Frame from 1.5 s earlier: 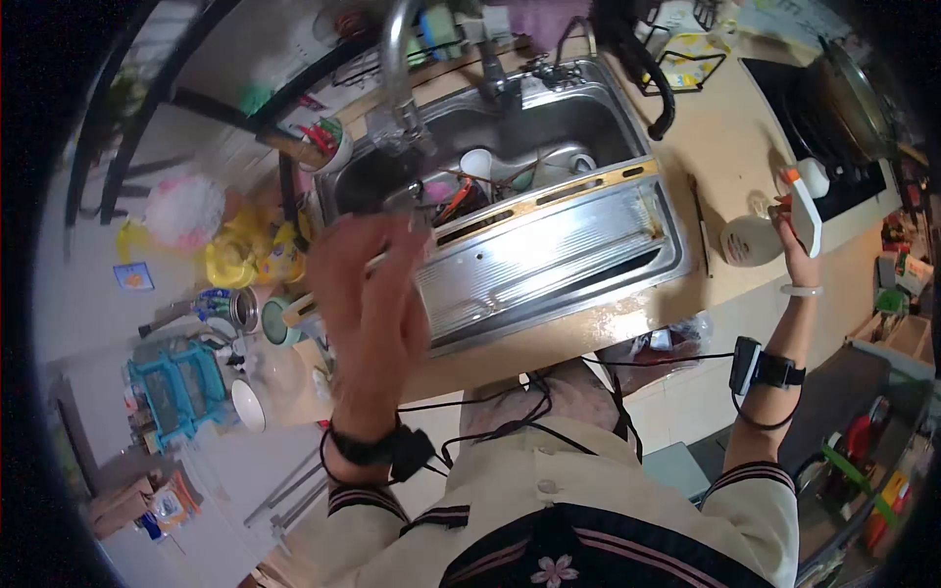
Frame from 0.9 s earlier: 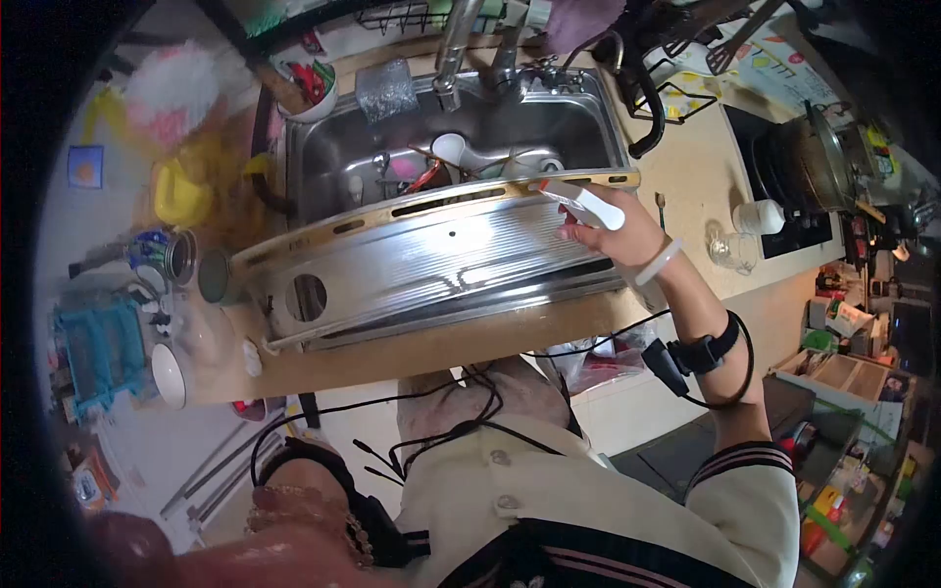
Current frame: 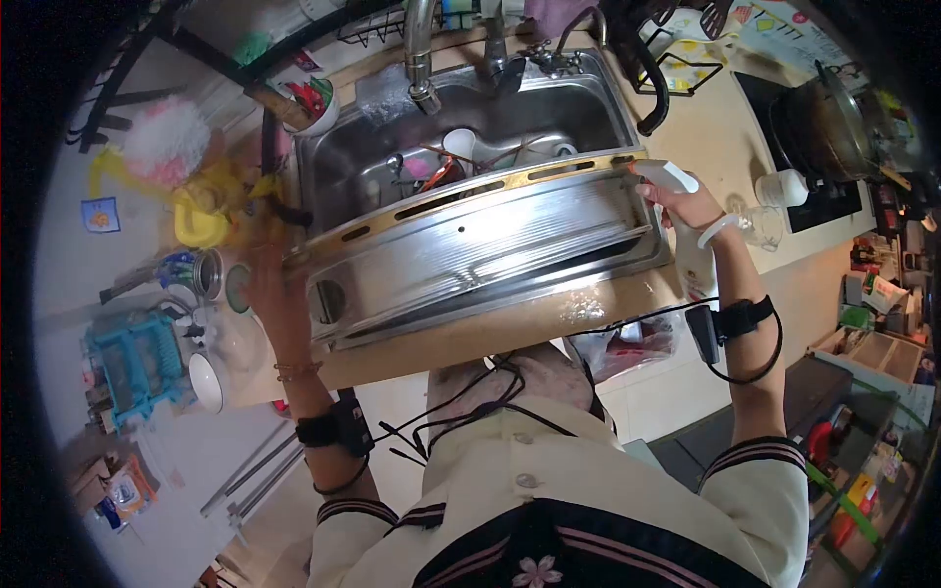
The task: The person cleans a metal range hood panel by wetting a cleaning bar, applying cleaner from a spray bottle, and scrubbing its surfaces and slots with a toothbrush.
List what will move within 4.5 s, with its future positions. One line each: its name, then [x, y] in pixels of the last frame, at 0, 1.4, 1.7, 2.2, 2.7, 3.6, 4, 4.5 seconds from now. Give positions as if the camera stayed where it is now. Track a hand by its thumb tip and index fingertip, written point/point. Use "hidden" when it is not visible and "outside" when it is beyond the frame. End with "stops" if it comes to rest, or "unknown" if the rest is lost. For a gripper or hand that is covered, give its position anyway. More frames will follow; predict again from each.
white spray bottle with orange nozzle: [685, 228] [372, 292] [290, 288] [391, 255] [494, 257] [749, 212] stops
slotted metal range hood panel: [473, 247] [454, 245] [475, 227] [450, 248] [441, 253] [462, 238] stops
left hand: [305, 275]/[280, 242] [261, 305]/[234, 278] [261, 294]/[248, 268] [260, 292]/[249, 267] [257, 301]/[236, 276] [414, 284]/[405, 275] [379, 310]/[377, 302] [378, 328]/[375, 302]
right hand: [641, 189]/[634, 171] [338, 323]/[335, 274] [261, 321]/[265, 284] [345, 277]/[353, 257] [418, 234]/[433, 204] [777, 181]/[800, 172] [728, 228]/[740, 231] [681, 233]/[692, 230]

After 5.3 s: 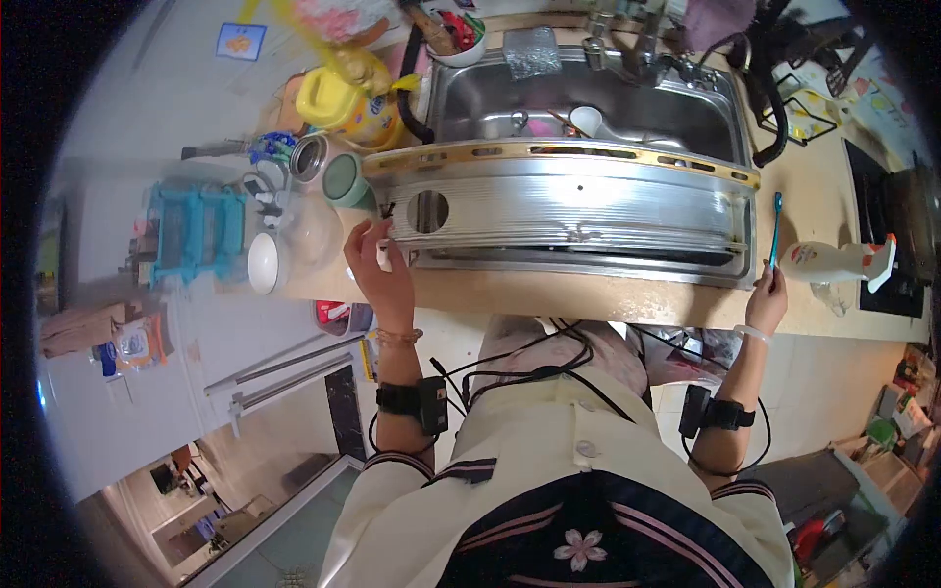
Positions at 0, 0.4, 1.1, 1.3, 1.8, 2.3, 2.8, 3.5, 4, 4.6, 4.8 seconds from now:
blue toothbrush: [775, 238] [745, 209] [412, 192] [413, 181] [386, 191] [404, 191] [382, 191] [383, 208] [379, 201] [416, 194] [406, 195]
left hand: [394, 243]/[388, 221] [371, 230]/[362, 201] [381, 183]/[378, 159] [381, 180]/[374, 158] [376, 179]/[368, 157] [381, 179]/[373, 157] [376, 183]/[370, 158] [373, 185]/[366, 159] [374, 185]/[367, 158] [380, 180]/[372, 159] [382, 182]/[374, 160]
right hand: [768, 268]/[768, 265] [733, 241]/[730, 239] [415, 226]/[427, 231] [411, 220]/[420, 230] [392, 224]/[401, 227] [404, 229]/[409, 239] [383, 228]/[390, 233] [385, 243]/[394, 249] [382, 237]/[391, 248] [414, 230]/[421, 243] [409, 226]/[419, 242]

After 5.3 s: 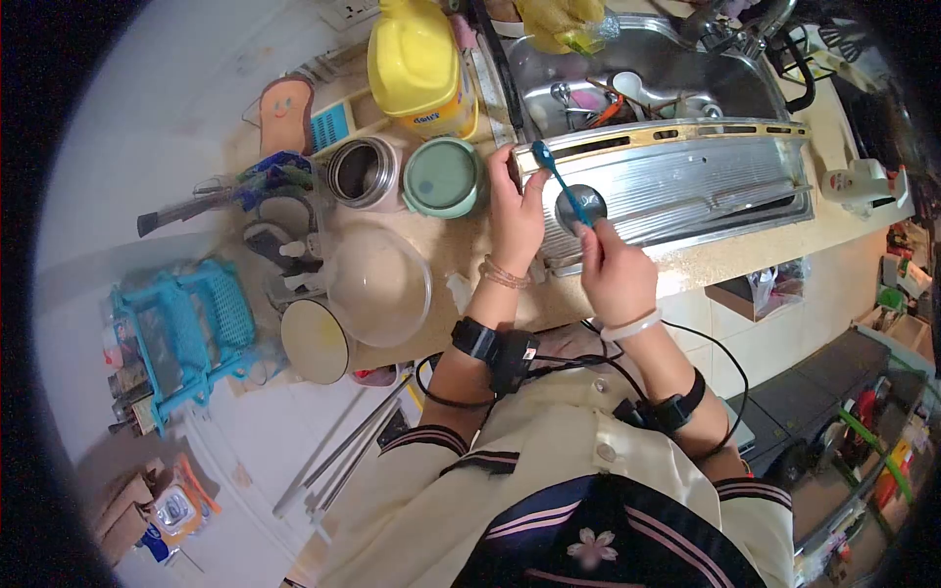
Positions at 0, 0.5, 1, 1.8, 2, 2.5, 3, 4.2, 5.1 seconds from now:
blue toothbrush: [565, 187] [571, 183] [586, 181] [648, 176] [646, 176] [642, 176] [642, 176] [629, 181] [589, 193]
right hand: [585, 230]/[596, 242] [597, 228]/[602, 242] [606, 227]/[614, 240] [657, 215]/[659, 230] [639, 220]/[647, 231] [645, 217]/[652, 234] [652, 216]/[657, 235] [639, 220]/[648, 240] [616, 233]/[627, 255]

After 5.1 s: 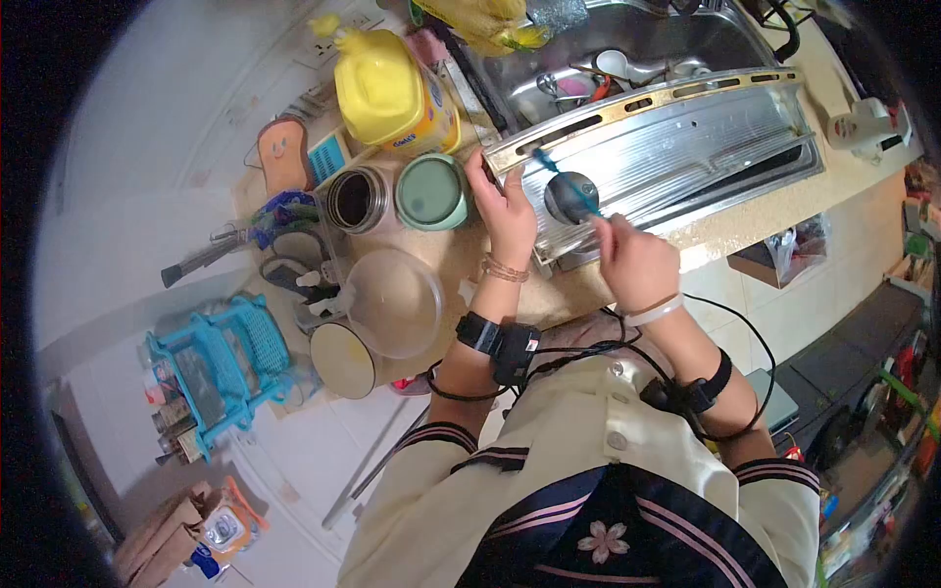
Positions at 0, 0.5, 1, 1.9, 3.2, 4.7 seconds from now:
blue toothbrush: [569, 184] [590, 181] [585, 178] [587, 178] [621, 160] [565, 164]
right hand: [602, 219]/[620, 240] [607, 223]/[623, 244] [607, 215]/[622, 236] [609, 215]/[623, 231] [629, 204]/[646, 223] [603, 183]/[631, 189]

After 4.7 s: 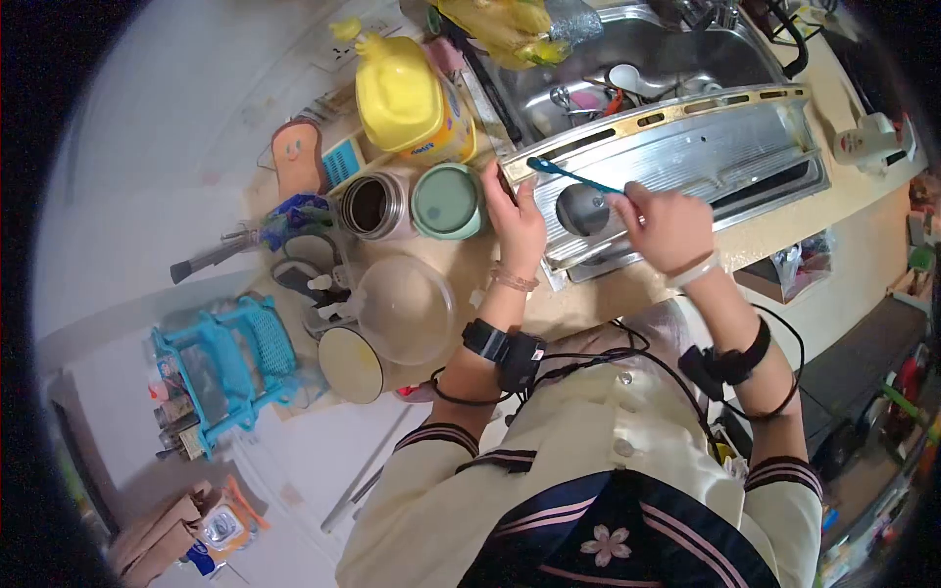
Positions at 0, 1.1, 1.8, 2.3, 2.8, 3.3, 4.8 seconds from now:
blue toothbrush: [581, 179] [578, 165] [615, 149] [617, 144] [597, 154] [591, 164] [674, 167]
left hand: [525, 179]/[498, 157] [523, 178]/[495, 156] [526, 178]/[496, 155] [526, 178]/[496, 154] [524, 178]/[497, 155] [524, 180]/[494, 154] [600, 150]/[595, 118]
right hand: [617, 199]/[644, 206] [613, 168]/[632, 172] [640, 154]/[656, 155] [643, 152]/[659, 149] [629, 160]/[651, 161] [625, 172]/[645, 175] [680, 183]/[681, 187]

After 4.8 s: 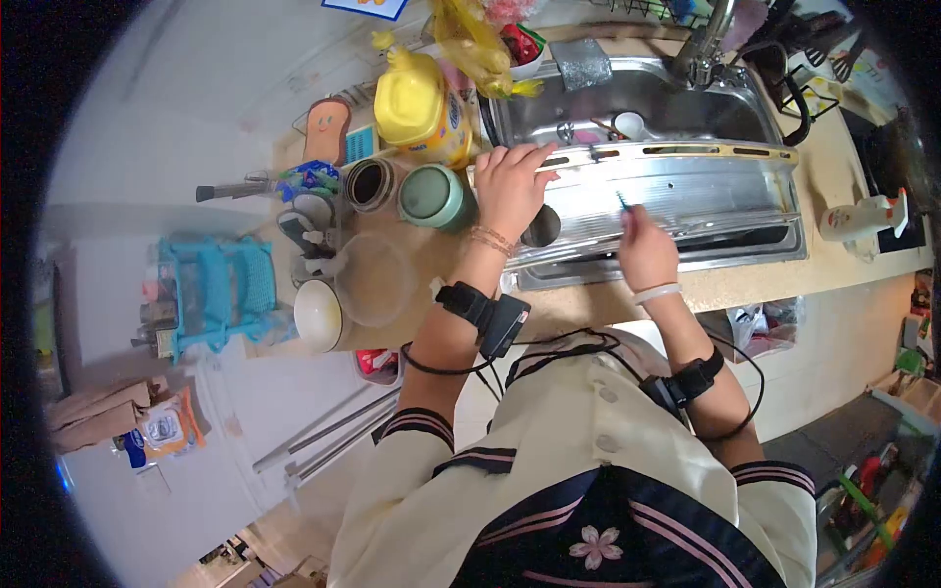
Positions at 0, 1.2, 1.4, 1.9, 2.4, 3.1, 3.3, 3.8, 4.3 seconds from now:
blue toothbrush: [620, 200] [618, 178] [607, 160] [631, 154] [680, 180] [659, 183] [647, 186] [603, 158] [482, 136]
yellow detergent jug with pump: [421, 109] [421, 109] [421, 109] [421, 109] [420, 109] [407, 108] [401, 116] [433, 125] [425, 130]
left hand: [554, 174]/[554, 147] [557, 180]/[548, 149] [538, 166]/[523, 135] [371, 31]/[372, 38] [401, 39]/[391, 38] [380, 47]/[372, 44] [376, 65]/[373, 58] [438, 100]/[441, 84] [433, 71]/[436, 71]
right hand: [621, 214]/[626, 219] [633, 197]/[632, 212] [627, 190]/[629, 212] [646, 187]/[644, 215] [688, 209]/[682, 236] [671, 212]/[668, 235] [662, 213]/[660, 234] [624, 188]/[615, 200] [502, 146]/[484, 169]

